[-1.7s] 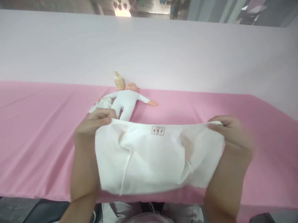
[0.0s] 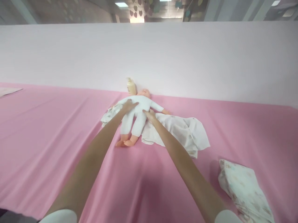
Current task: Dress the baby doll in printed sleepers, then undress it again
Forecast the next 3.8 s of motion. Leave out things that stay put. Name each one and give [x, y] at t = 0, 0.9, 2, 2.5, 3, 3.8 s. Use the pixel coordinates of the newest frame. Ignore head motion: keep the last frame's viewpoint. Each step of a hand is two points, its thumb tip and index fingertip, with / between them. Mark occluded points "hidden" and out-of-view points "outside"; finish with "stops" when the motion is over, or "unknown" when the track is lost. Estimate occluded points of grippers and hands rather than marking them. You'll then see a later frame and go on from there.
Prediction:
white printed baby shirt: [178, 133] [178, 133] [178, 133] [155, 133] [152, 131] [150, 132]
baby doll: [138, 110] [180, 136] [178, 130] [179, 125] [176, 134] [175, 134]
left hand: [139, 102]/[132, 99] [177, 130]/[171, 116] [132, 103]/[133, 102] [155, 122]/[150, 114] [147, 115]/[148, 111] [143, 118]/[144, 114]
right hand: [143, 108]/[145, 108] [185, 130]/[184, 125] [157, 111]/[157, 103] [160, 111]/[160, 101] [158, 115]/[152, 108] [158, 119]/[153, 115]

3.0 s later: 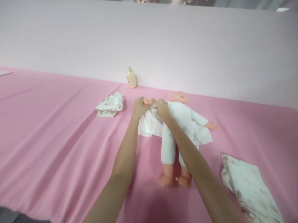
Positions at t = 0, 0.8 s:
right hand: [158, 106]/[153, 99] [158, 110]/[152, 106]

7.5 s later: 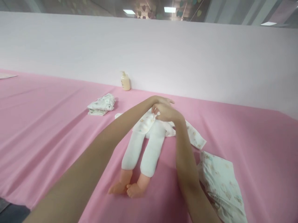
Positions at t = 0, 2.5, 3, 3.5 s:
white printed baby shirt: [146, 123] [152, 130] [151, 131] [151, 132]
baby doll: [152, 128] [150, 140] [150, 140] [149, 141]
right hand: [159, 118]/[154, 113] [161, 144]/[161, 135] [161, 144]/[163, 136] [162, 146]/[160, 135]

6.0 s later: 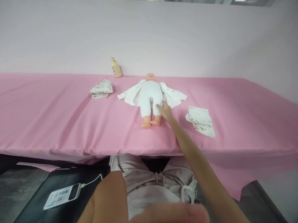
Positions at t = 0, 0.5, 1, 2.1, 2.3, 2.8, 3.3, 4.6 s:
white printed baby pants: [201, 120] [201, 120] [164, 135] [157, 97] [158, 115] [153, 125] [154, 129] [160, 127]
right hand: [157, 105]/[161, 101] [184, 108]/[186, 103] [174, 127]/[171, 126] [186, 46]/[187, 46] [168, 88]/[170, 88] [153, 105]/[152, 104] [154, 102]/[153, 101] [153, 112]/[152, 107]

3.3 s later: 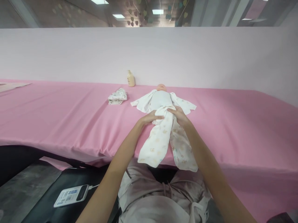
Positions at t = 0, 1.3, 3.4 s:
baby doll: [161, 101] [161, 101] [168, 103]
white printed baby pants: [165, 135] [170, 134] [172, 132]
right hand: [166, 110]/[165, 109] [165, 120]/[163, 115] [167, 109]/[164, 107]

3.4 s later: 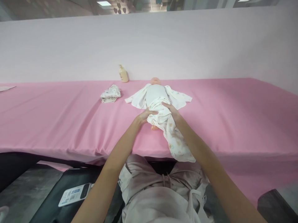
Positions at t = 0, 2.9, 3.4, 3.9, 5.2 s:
white printed baby pants: [168, 126] [149, 124] [150, 126] [151, 131] [154, 127]
right hand: [161, 103]/[158, 102] [149, 99]/[146, 100] [146, 106]/[139, 101] [151, 123]/[140, 117] [155, 102]/[157, 103]

